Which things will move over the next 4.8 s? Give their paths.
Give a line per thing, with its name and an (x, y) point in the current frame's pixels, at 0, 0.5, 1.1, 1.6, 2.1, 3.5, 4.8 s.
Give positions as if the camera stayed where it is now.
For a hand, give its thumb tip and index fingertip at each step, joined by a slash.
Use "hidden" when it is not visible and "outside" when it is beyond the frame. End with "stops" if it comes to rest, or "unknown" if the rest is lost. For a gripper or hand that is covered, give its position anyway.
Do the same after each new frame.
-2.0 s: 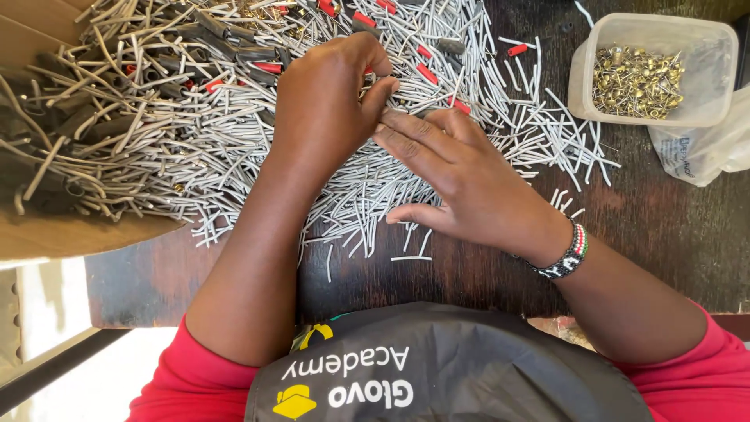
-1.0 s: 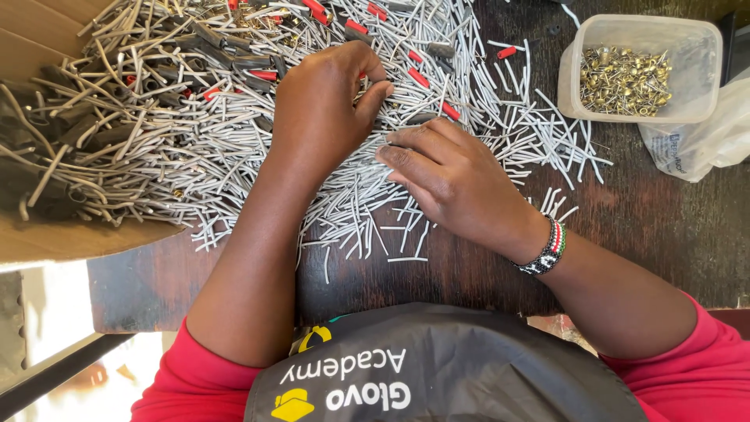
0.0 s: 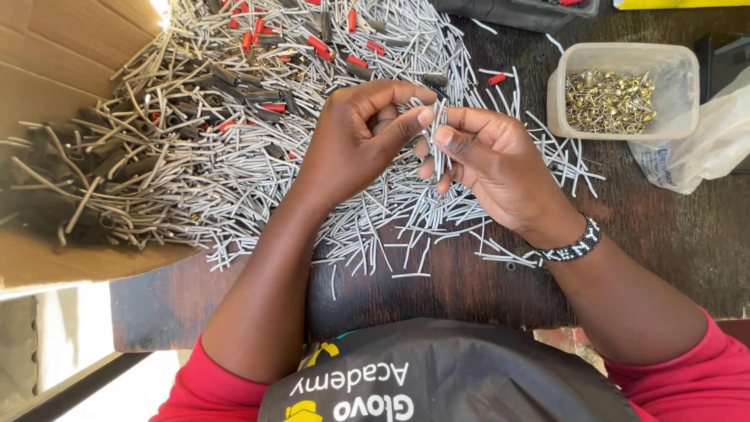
bundle of white wire pieces: (436, 138) (438, 138) (606, 40) outside hidden hidden hidden
left hand: (430, 113)/(435, 101) (441, 118)/(447, 104) (407, 116)/(397, 92) (397, 130)/(388, 113) (387, 124)/(390, 128) (402, 91)/(377, 120) (402, 103)/(390, 117)
right hand: (440, 136)/(420, 122) (447, 131)/(426, 130) (618, 40)/(586, 30) outside outside (374, 207)/(382, 148) (379, 200)/(387, 178)

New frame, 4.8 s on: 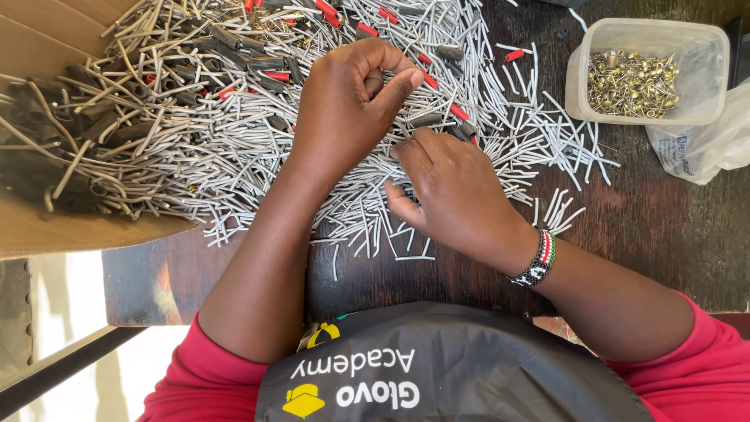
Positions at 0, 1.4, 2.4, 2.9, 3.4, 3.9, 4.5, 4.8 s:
bundle of white wire pieces: hidden (471, 111) (475, 122) (469, 123) (464, 125) (460, 137) (465, 129) (462, 130)
left hand: (420, 74)/(406, 89) (430, 74)/(415, 89) (420, 142)/(408, 133) (431, 98)/(422, 118) (470, 104)/(466, 124) (469, 102)/(470, 93) (414, 149)/(397, 127) (414, 144)/(411, 144)
right hand: (390, 180)/(399, 157) (479, 96)/(468, 113) (481, 67)/(464, 108) (466, 85)/(443, 100) (488, 66)/(445, 91) (478, 70)/(417, 84) (471, 76)/(445, 111) (462, 83)/(444, 113)

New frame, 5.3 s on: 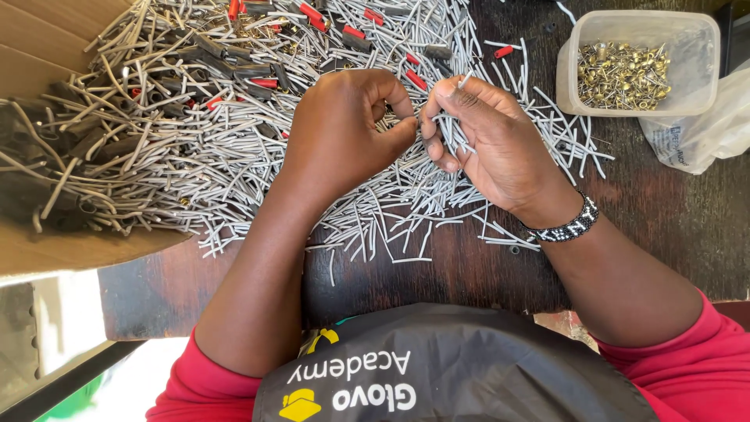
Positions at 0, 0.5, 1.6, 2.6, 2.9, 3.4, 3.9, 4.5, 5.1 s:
bundle of white wire pieces: (451, 129) (450, 132) (446, 139) (470, 113) (476, 112) (464, 116) (478, 106) (480, 110) (473, 110)
left hand: (403, 124)/(405, 126) (423, 123)/(408, 135) (417, 132)/(415, 140) (401, 158)/(399, 159) (387, 133)/(383, 136) (404, 104)/(405, 109) (432, 110)/(408, 98) (413, 112)/(392, 103) (388, 119)/(392, 123)
right hand: (441, 92)/(432, 113) (436, 95)/(429, 115) (427, 102)/(421, 122) (459, 72)/(443, 86) (465, 72)/(447, 85) (447, 82)/(435, 86) (475, 62)/(466, 80) (484, 47)/(471, 87) (477, 52)/(462, 90)

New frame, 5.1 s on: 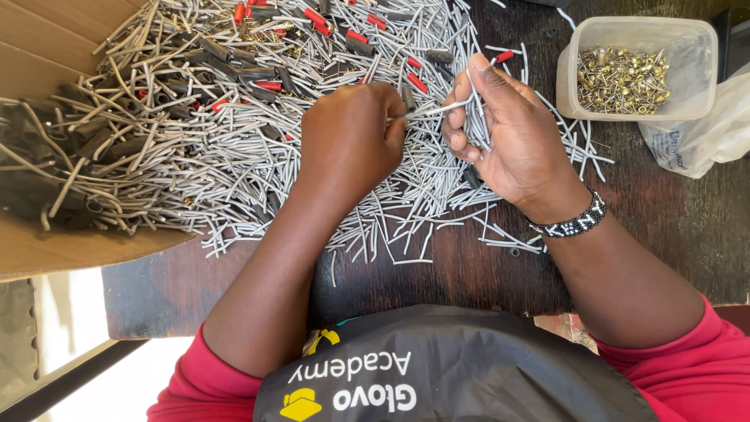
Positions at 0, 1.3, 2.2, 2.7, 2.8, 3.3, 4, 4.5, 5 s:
bundle of white wire pieces: (473, 115) (461, 123) (565, 84) outside outside hidden hidden hidden hidden
single white wire piece: hidden hidden hidden hidden hidden hidden (525, 96) (472, 113) hidden
left hand: (389, 123)/(394, 127) (462, 109)/(462, 95) (385, 87)/(375, 83) (439, 138)/(395, 117) (434, 151)/(400, 112) (429, 138)/(411, 139) (425, 119)/(421, 128) (396, 83)/(395, 87) (402, 89)/(393, 92)
right hand: (477, 58)/(462, 96) (459, 72)/(416, 84) (565, 21)/(538, 51) outside outside outside outside (494, 56)/(484, 42) (441, 94)/(450, 64)

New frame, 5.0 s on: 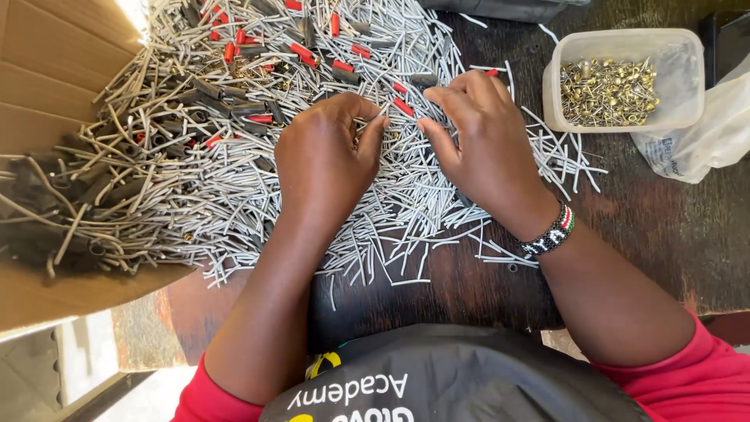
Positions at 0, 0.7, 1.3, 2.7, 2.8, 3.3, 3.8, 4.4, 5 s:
single white wire piece: hidden hidden (448, 109) (535, 69) (630, 35) (513, 108) (488, 111) (474, 105) (479, 102)
black plastic sleeve: hidden hidden hidden (541, 78) (634, 54) (525, 116) (497, 122) (484, 111) hidden
left hand: (383, 120)/(374, 123) (379, 128)/(373, 128) (409, 162)/(403, 155) (418, 124)/(411, 117) (411, 129)/(397, 119) (432, 169)/(429, 119) (428, 160)/(416, 161) (447, 173)/(425, 146) (415, 152)/(415, 133)
right hand: (422, 122)/(428, 93) (415, 123)/(412, 110) (476, 78)/(473, 89) (502, 68)/(499, 68) (601, 14)/(626, 63) (480, 120)/(478, 118) (474, 113)/(463, 110) (451, 102)/(448, 104) (463, 112)/(446, 113)

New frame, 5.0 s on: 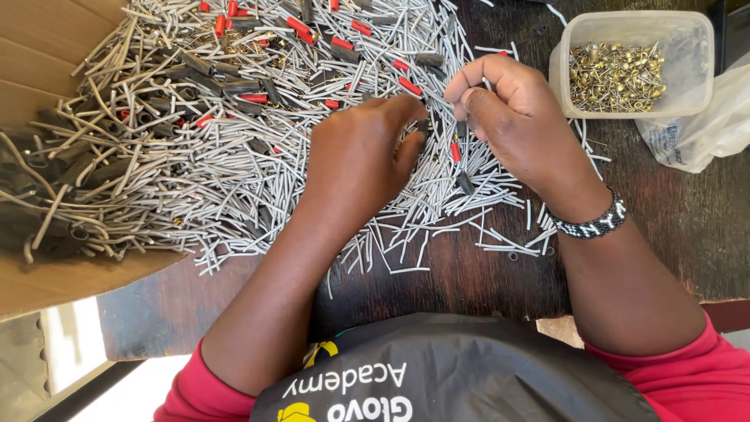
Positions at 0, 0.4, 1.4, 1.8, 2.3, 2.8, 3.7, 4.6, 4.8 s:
single white wire piece: (486, 86) (484, 118) (457, 140) (499, 102) (491, 124) (488, 118) hidden hidden hidden
left hand: (418, 138)/(418, 118) (420, 146)/(424, 142) (372, 132)/(391, 119) (412, 133)/(400, 108) (406, 133)/(405, 100) (408, 135)/(406, 97) (405, 129)/(387, 101) (291, 93)/(279, 88) (288, 89)/(257, 62)
right hand: (469, 96)/(452, 97) (469, 129)/(458, 130) (450, 148)/(445, 165) (489, 100)/(483, 101) (474, 131)/(466, 133) (472, 126)/(470, 131) (442, 120)/(433, 118) (444, 106)/(439, 110) (448, 105)/(442, 108)

